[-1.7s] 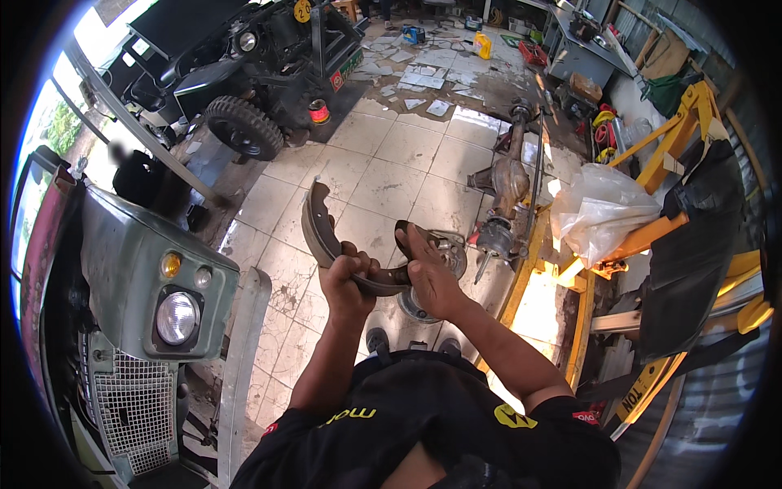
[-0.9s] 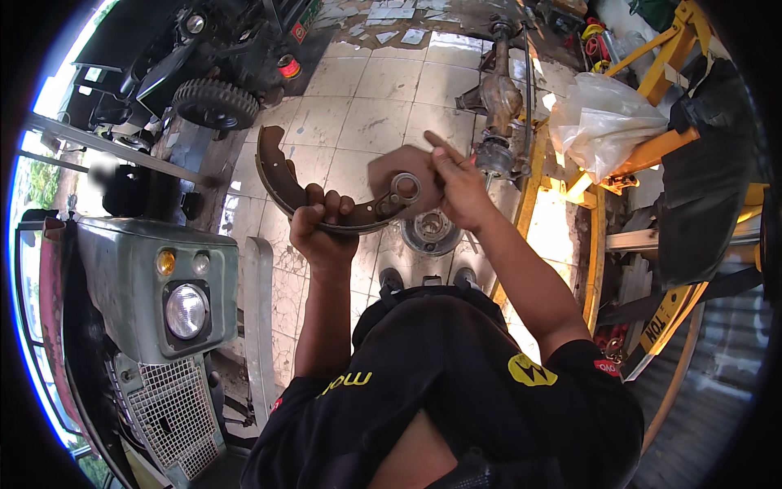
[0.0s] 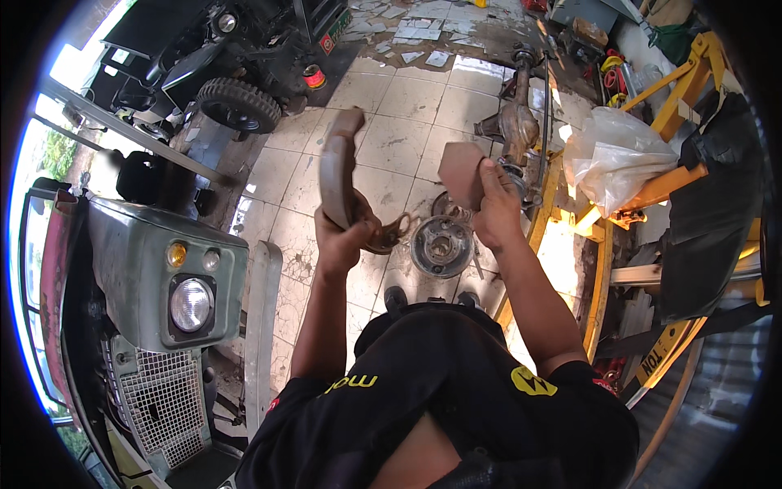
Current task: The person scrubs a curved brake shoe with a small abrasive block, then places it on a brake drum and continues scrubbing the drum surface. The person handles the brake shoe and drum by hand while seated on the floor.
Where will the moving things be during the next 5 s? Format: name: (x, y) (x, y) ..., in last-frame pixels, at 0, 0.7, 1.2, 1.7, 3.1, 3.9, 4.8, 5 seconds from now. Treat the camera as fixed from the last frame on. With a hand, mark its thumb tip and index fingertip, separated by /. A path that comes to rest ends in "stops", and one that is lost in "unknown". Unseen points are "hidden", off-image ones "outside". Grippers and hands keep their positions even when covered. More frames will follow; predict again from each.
curved rusty brake shoe: (340, 196) (407, 221) (395, 218) (405, 229) (400, 237) (431, 248) (431, 259) (432, 258)
brown sandpaper piece: (463, 174) (425, 148) (421, 155) (432, 168) (427, 194) (448, 230) (447, 241) (452, 251)
left hand: (368, 224)/(365, 209) (407, 254)/(402, 232) (393, 261)/(390, 246) (398, 269)/(398, 251) (388, 270)/(392, 248) (421, 264)/(425, 252) (420, 276)/(424, 263) (422, 276)/(423, 262)
right hand: (484, 159)/(468, 156) (425, 187)/(418, 151) (425, 192)/(404, 168) (449, 208)/(420, 188) (439, 223)/(414, 191) (458, 244)/(447, 220) (455, 256)/(445, 242) (460, 266)/(452, 251)

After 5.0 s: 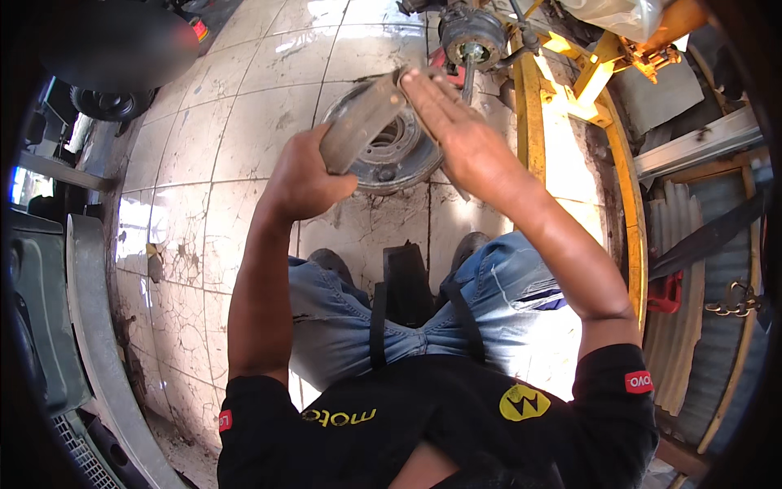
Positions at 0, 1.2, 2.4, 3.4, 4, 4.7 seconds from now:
curved rusty brake shoe: (363, 125) (398, 179) (401, 176) (385, 188) (379, 184) (394, 194)
brown sandpaper piece: (411, 84) (430, 114) (439, 130) (418, 122) (442, 122) (412, 145)
left hand: (346, 176)/(344, 146) (377, 218)/(379, 189) (394, 219)/(391, 188) (398, 209)/(405, 184) (391, 206)/(401, 180) (415, 223)/(407, 214)
right hand: (443, 128)/(410, 79) (450, 146)/(417, 101) (460, 157)/(431, 119) (436, 159)/(412, 118) (458, 146)/(446, 96) (438, 177)/(402, 144)

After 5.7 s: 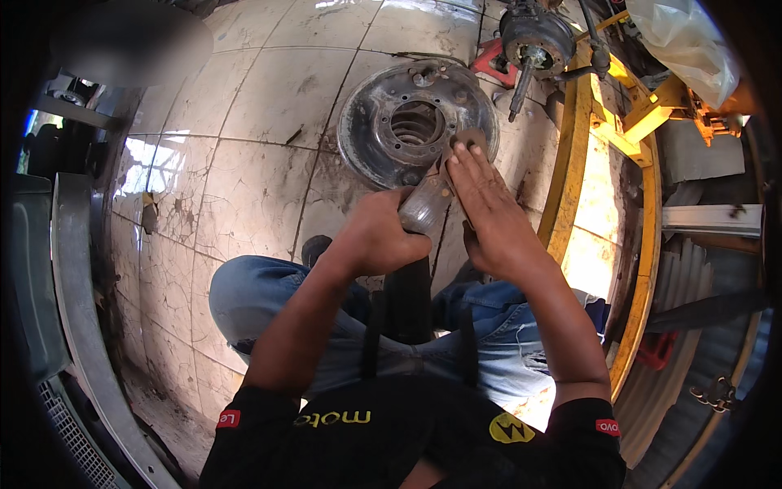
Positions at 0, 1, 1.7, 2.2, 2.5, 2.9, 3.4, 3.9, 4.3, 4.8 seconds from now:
curved rusty brake shoe: (423, 205) (425, 212) (421, 212) (415, 214) (413, 206) (415, 194) (414, 198) (410, 193) (418, 207) (410, 199)
brown sandpaper piece: (464, 153) (458, 151) (453, 150) (456, 148) (458, 141) (454, 139) (459, 156) (454, 154) stops
right hand: (481, 223)/(450, 157) (471, 210)/(448, 142) (464, 212)/(440, 144) (460, 216)/(433, 150) (470, 207)/(431, 146) (478, 206)/(459, 142) (480, 201)/(447, 145) (469, 200)/(437, 149) (468, 198)/(433, 149) (476, 203)/(437, 153)

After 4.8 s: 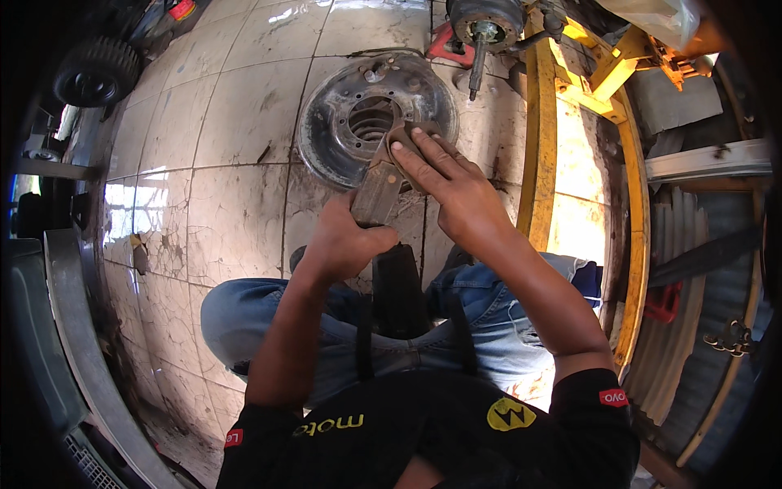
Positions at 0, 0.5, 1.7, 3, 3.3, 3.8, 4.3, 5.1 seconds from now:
curved rusty brake shoe: (376, 196) (384, 196) (354, 230) (345, 228) (348, 216) (354, 205) (340, 218) (335, 235)
brown sandpaper piece: (411, 148) (424, 128) (420, 157) (438, 151) (455, 145) (462, 131) (418, 147) (388, 198)
left hand: (389, 233)/(392, 212) (393, 232)/(393, 207) (377, 235)/(368, 197) (377, 218)/(380, 174) (390, 219)/(393, 158) (265, 150)/(296, 146) (304, 189)/(313, 163) (311, 213)/(309, 179)
right hand: (443, 188)/(393, 145) (459, 157)/(419, 103) (452, 173)/(408, 144) (432, 156)/(424, 146) (438, 150)/(430, 144) (459, 138)/(448, 130) (427, 181)/(415, 142) (405, 225)/(377, 200)

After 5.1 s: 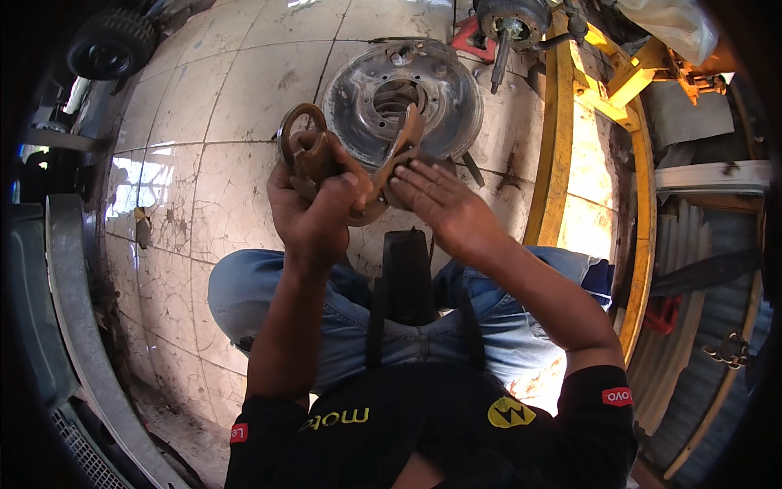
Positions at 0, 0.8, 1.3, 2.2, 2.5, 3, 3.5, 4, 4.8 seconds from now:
curved rusty brake shoe: (362, 205) (362, 201) (354, 196) (347, 189) (351, 202) (351, 214) stops
brown sandpaper piece: (411, 178) (410, 180) (424, 143) (406, 159) (417, 161) (425, 147) (419, 169) (410, 188) (426, 168)
left hand: (339, 180)/(339, 146) (337, 174)/(338, 147) (312, 167)/(310, 141) (305, 161)/(301, 136) (312, 169)/(311, 142) (317, 178)/(319, 149) (323, 180)/(327, 149) (330, 174)/(332, 151) (325, 177)/(326, 150)
right hand: (425, 207)/(400, 179) (428, 204)/(398, 176) (435, 191)/(396, 156) (422, 201)/(392, 160) (425, 202)/(389, 173) (431, 184)/(403, 157) (425, 205)/(397, 182) (420, 221)/(385, 195) (422, 204)/(400, 178)

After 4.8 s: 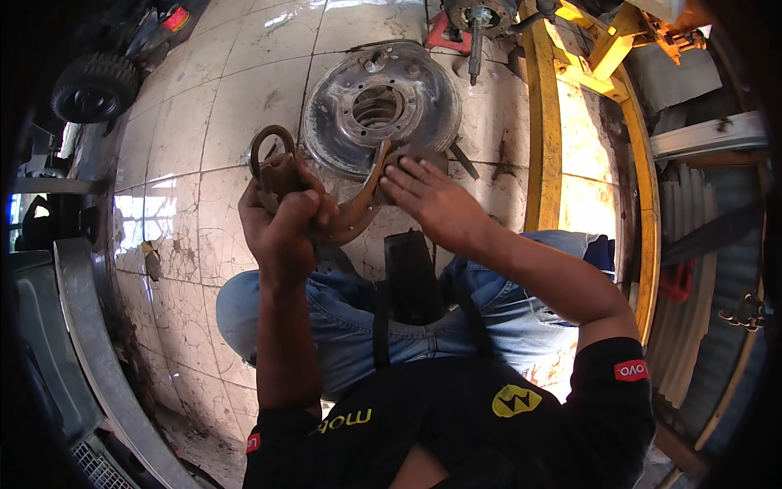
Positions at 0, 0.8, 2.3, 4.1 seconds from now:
curved rusty brake shoe: (341, 226) (321, 207) (322, 206) (343, 224)
brown sandpaper piece: (412, 169) (399, 133) (383, 157) (411, 149)
left hand: (307, 193)/(305, 168) (261, 184)/(257, 163) (262, 190)/(254, 169) (310, 204)/(306, 169)
right hand: (413, 205)/(387, 182) (407, 178)/(377, 144) (388, 235)/(365, 167) (410, 193)/(389, 166)

